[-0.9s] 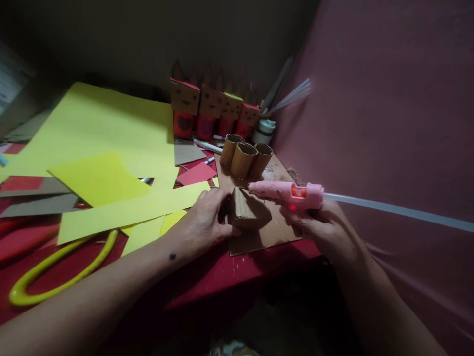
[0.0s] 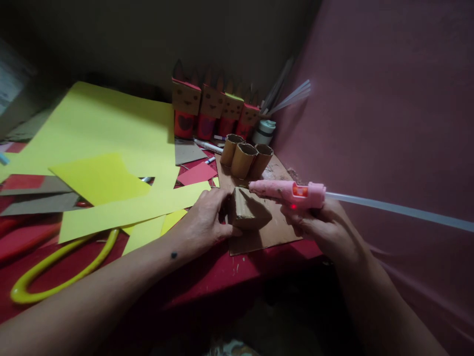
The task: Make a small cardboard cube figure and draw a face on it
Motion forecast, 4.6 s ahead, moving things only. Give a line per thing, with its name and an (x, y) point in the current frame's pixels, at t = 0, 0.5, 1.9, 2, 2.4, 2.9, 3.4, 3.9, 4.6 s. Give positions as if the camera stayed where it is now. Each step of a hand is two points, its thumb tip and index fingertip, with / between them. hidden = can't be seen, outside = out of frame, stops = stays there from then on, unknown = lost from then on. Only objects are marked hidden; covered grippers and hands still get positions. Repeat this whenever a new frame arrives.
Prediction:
pink hot glue gun: (293, 194) (291, 194) (292, 201) (292, 202) (287, 195) (292, 204) (297, 211) (300, 216) (303, 216)
right hand: (280, 203)/(259, 188) (279, 203)/(257, 189) (281, 209)/(255, 198) (281, 210)/(256, 198) (276, 205)/(253, 190) (282, 211)/(255, 197) (283, 224)/(258, 207) (285, 231)/(260, 210) (288, 232)/(262, 211)

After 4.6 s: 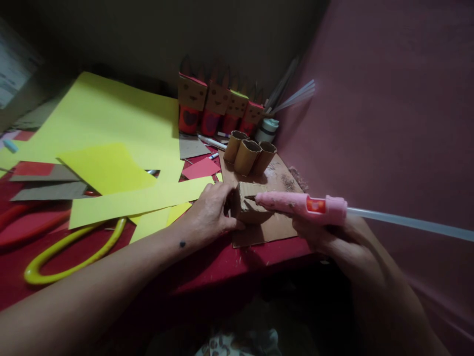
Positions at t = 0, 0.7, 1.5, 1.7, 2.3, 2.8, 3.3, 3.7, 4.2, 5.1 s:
pink hot glue gun: (307, 208) (308, 217) (336, 215) (322, 207) (302, 196) (299, 196) (316, 198) (321, 199) (310, 197) (305, 192)
right hand: (293, 222)/(267, 203) (293, 232)/(267, 210) (314, 228)/(290, 196) (304, 224)/(283, 194) (287, 208)/(266, 189) (287, 206)/(264, 189) (302, 208)/(278, 191) (306, 209)/(286, 192) (297, 208)/(275, 191) (290, 200)/(266, 184)

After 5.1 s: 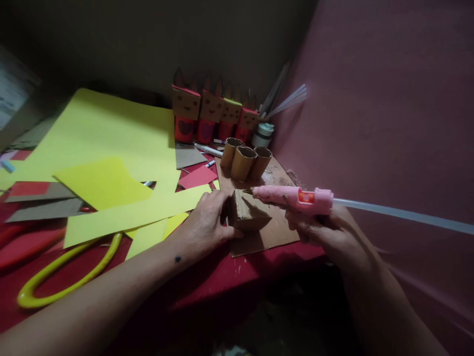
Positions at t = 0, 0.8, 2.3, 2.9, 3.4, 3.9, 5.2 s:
pink hot glue gun: (298, 199) (303, 202) (286, 190) (286, 193) (290, 196) stops
wide yellow paper strip: (138, 214) (138, 214) (138, 214) (180, 199) (169, 201) (197, 185) (241, 200)
left hand: (238, 230)/(236, 206) (237, 230)/(234, 203) (237, 226)/(234, 201) (181, 205)/(178, 192) (186, 190)/(180, 200) (205, 174)/(193, 179) (242, 195)/(234, 179)
right hand: (284, 208)/(260, 192) (291, 212)/(269, 195) (291, 199)/(285, 179) (295, 197)/(287, 185) (260, 228)/(259, 174) (255, 225)/(254, 177) (252, 224)/(255, 174)

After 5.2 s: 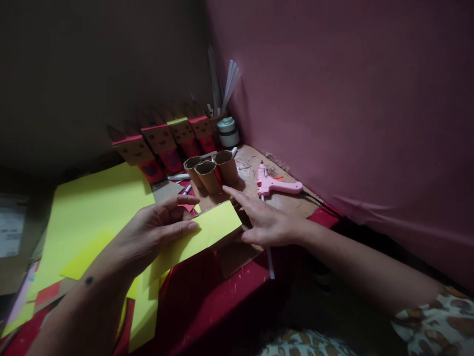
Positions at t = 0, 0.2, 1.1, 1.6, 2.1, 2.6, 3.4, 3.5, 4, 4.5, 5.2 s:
small cardboard cube: (227, 234) (228, 235) (223, 241) (223, 239) (224, 241) (220, 241) (224, 238) (220, 242) (225, 242) (226, 245) hidden
wide yellow paper strip: (194, 237) (195, 238) (192, 242) (203, 233) (206, 232) (211, 224) (214, 222) (205, 231) (209, 233) (210, 234) (202, 237)
left hand: (204, 223)/(200, 204) (205, 223)/(202, 204) (197, 224)/(194, 211) (213, 245)/(212, 225) (213, 245)/(213, 227) (202, 250)/(216, 235) (210, 257)/(218, 232) (211, 258)/(199, 218) (213, 247)/(196, 199) (217, 245)/(194, 200) (200, 228)/(199, 221)
right hand: (238, 237)/(221, 186) (238, 237)/(221, 187) (238, 231)/(236, 236) (238, 231)/(234, 236) (243, 237)/(234, 234) (243, 234)/(228, 238) (244, 232)/(232, 217) (255, 220)/(241, 206) (283, 204)/(269, 186) (279, 191)/(272, 173) (274, 195)/(264, 183)

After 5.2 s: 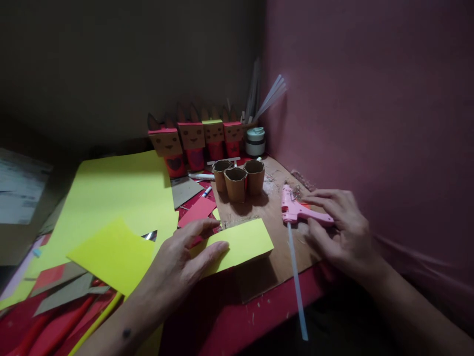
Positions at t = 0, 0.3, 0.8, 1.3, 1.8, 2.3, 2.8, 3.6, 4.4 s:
wide yellow paper strip: (226, 248) (228, 247) (229, 247) (230, 247) (229, 248) (230, 249) (231, 248) (233, 256) (227, 258)
left hand: (226, 237)/(220, 228) (230, 238)/(221, 236) (230, 238)/(222, 236) (230, 236)/(219, 239) (228, 237)/(220, 242) (224, 238)/(218, 243) (229, 234)/(220, 245) (225, 233)/(221, 235) (80, 298)/(89, 296)
right hand: (308, 218)/(298, 203) (264, 227)/(262, 228) (259, 231)/(264, 226) (256, 225)/(262, 221) (257, 227)/(264, 225) (259, 227)/(264, 228) (259, 225)/(259, 223) (264, 226)/(262, 235) (262, 231)/(265, 230)

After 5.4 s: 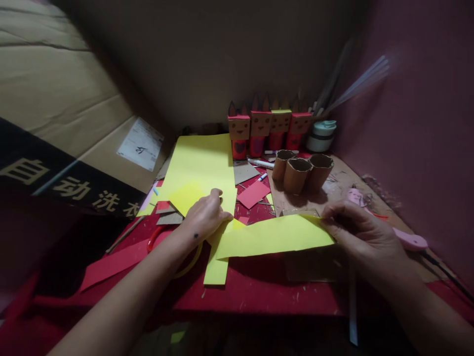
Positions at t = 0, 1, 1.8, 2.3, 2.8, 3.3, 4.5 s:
wide yellow paper strip: (276, 237) (276, 237) (265, 235) stops
narrow yellow paper strip: (223, 222) (206, 184) (236, 177) (286, 191) (283, 193) (284, 193) (285, 202)
left hand: (228, 214)/(222, 196) (192, 176)/(187, 178) (242, 171)/(234, 175) (286, 191)/(274, 195) (281, 193)/(272, 196) (285, 191)/(273, 194) (282, 200)/(273, 205)

